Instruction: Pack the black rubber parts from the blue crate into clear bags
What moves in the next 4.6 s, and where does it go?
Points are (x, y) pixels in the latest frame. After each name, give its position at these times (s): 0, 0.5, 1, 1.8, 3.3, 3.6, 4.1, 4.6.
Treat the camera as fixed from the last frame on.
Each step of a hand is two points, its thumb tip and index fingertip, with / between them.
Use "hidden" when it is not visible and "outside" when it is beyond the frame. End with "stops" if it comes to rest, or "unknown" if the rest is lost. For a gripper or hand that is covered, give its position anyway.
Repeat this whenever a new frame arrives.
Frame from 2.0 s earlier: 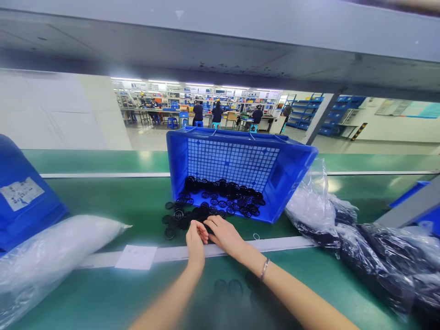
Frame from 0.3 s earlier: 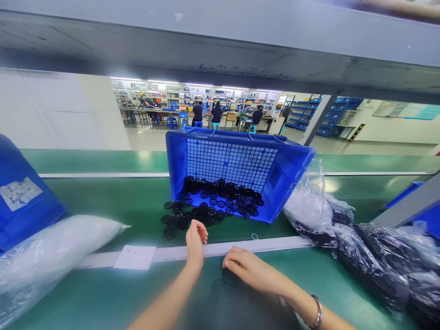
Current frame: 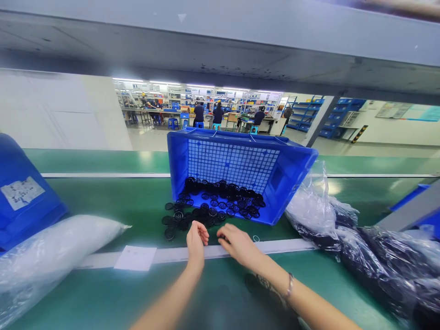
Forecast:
black spoked wheel: hidden (222, 227) (233, 266) hidden hidden hidden hidden hidden
black spoked wheel: hidden hidden hidden hidden (224, 215) (213, 258) hidden hidden
black spoked wheel: hidden hidden hidden hidden hidden hidden (213, 216) (219, 262)
left hand: (196, 221)/(206, 233) (196, 221)/(206, 233) (195, 220)/(204, 232) (187, 215)/(197, 226) stops
right hand: (222, 243)/(217, 241) (222, 231)/(220, 228) (232, 255)/(228, 265) (215, 227)/(211, 226) (225, 218)/(223, 215) (215, 256)/(216, 252) (217, 220)/(211, 216) (220, 253)/(219, 253)

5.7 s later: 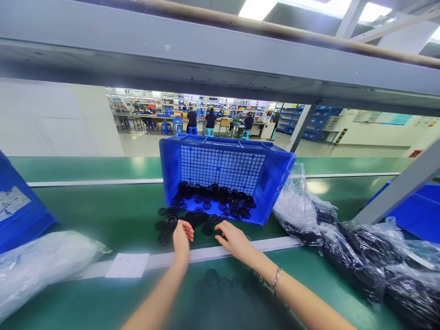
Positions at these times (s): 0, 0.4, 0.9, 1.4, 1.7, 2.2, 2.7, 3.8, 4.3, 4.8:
black spoked wheel: (214, 219) (214, 219) (253, 264) hidden hidden hidden hidden hidden hidden hidden
black spoked wheel: (208, 229) (208, 229) (208, 229) (208, 229) (208, 232) (263, 250) (274, 275) hidden hidden hidden
black spoked wheel: hidden hidden hidden hidden hidden hidden hidden (247, 227) (277, 275) (275, 276)
right hand: (219, 235)/(215, 232) (217, 228)/(214, 225) (254, 256)/(248, 260) (234, 240)/(231, 241) (208, 238)/(207, 234) (262, 248)/(260, 249) (271, 266)/(265, 272) (246, 221)/(247, 222) (274, 261)/(277, 266) (242, 220)/(241, 219)

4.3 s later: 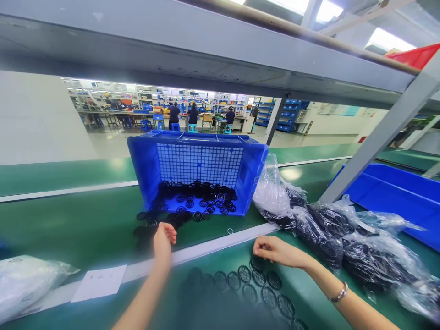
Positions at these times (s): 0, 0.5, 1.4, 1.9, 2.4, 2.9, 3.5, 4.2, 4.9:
black spoked wheel: (224, 211) (224, 210) (255, 255) (241, 266) hidden hidden hidden hidden hidden
black spoked wheel: hidden hidden hidden hidden (210, 209) (223, 263) stops
black spoked wheel: hidden hidden hidden hidden hidden (204, 214) (204, 215) (210, 267) (210, 267)
right hand: (253, 249)/(257, 254) (224, 214)/(223, 213) (258, 264)/(253, 253) (246, 267)/(236, 259) (211, 210)/(207, 207) (223, 259)/(217, 260) (207, 219)/(203, 214) (204, 230)/(203, 231) (203, 221)/(200, 219)

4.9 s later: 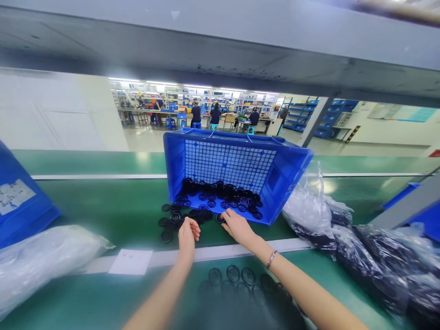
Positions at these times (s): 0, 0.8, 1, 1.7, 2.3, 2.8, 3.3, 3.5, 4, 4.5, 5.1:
black spoked wheel: (221, 218) (253, 254) (260, 268) (260, 268) (260, 268) (260, 268) (260, 268) hidden hidden hidden hidden
black spoked wheel: hidden (220, 219) (220, 219) (237, 226) (287, 285) (288, 286) (288, 286) hidden hidden hidden hidden
clear plastic bag: hidden hidden hidden hidden hidden hidden hidden hidden hidden (332, 215) (343, 265)
crumpled clear plastic bag: hidden hidden hidden hidden hidden hidden hidden hidden (363, 206) outside (311, 271)
bunch of clear plastic bags: (307, 207) (307, 207) (307, 207) (307, 207) (307, 207) (307, 207) (312, 207) (319, 208) (348, 221) (350, 217) (357, 247)
right hand: (225, 224)/(222, 221) (255, 251)/(254, 251) (258, 248)/(256, 249) (236, 221)/(232, 220) (287, 277)/(285, 277) (339, 196)/(328, 193) (289, 202)/(288, 195) (304, 199)/(303, 194) (375, 214)/(367, 219) outside (340, 286)/(331, 253)

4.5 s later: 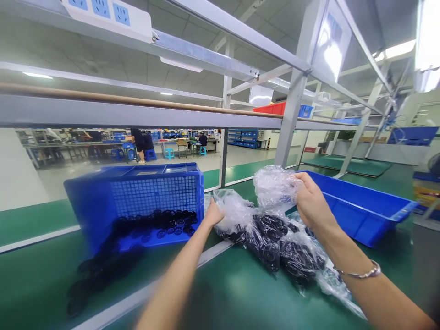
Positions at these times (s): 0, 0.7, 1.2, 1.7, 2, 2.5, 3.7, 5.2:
clear plastic bag: (227, 213) (205, 251) (157, 260) (169, 267) (189, 266) outside outside outside
crumpled clear plastic bag: (275, 188) (220, 266) stops
bunch of clear plastic bags: (236, 211) (213, 235) (222, 210) (212, 216) (210, 222) stops
left hand: (230, 208)/(223, 196) (193, 215)/(203, 211) (159, 235)/(163, 236) (166, 243)/(167, 248) (178, 238)/(177, 246) outside/(176, 283) outside outside
right hand: (287, 177)/(289, 181) (223, 268)/(215, 244) (236, 210)/(227, 203) (207, 224)/(203, 218) (202, 268)/(202, 220) (276, 325)/(271, 316) outside outside

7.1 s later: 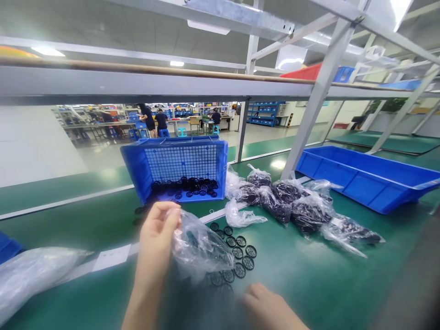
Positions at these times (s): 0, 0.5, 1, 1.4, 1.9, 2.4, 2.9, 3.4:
clear plastic bag: (198, 246) (183, 236) (191, 223) (178, 223) (167, 224) (161, 227) stops
small stack of black spoked wheels: hidden hidden hidden (251, 250) (251, 250) (248, 261) (238, 271) (248, 254)
left hand: (179, 209)/(177, 209) (224, 226)/(224, 231) (180, 197)/(179, 199) (155, 193)/(153, 195) (145, 195)/(139, 196) (138, 195)/(134, 198) stops
right hand: (250, 312)/(245, 305) (202, 258)/(193, 255) unknown

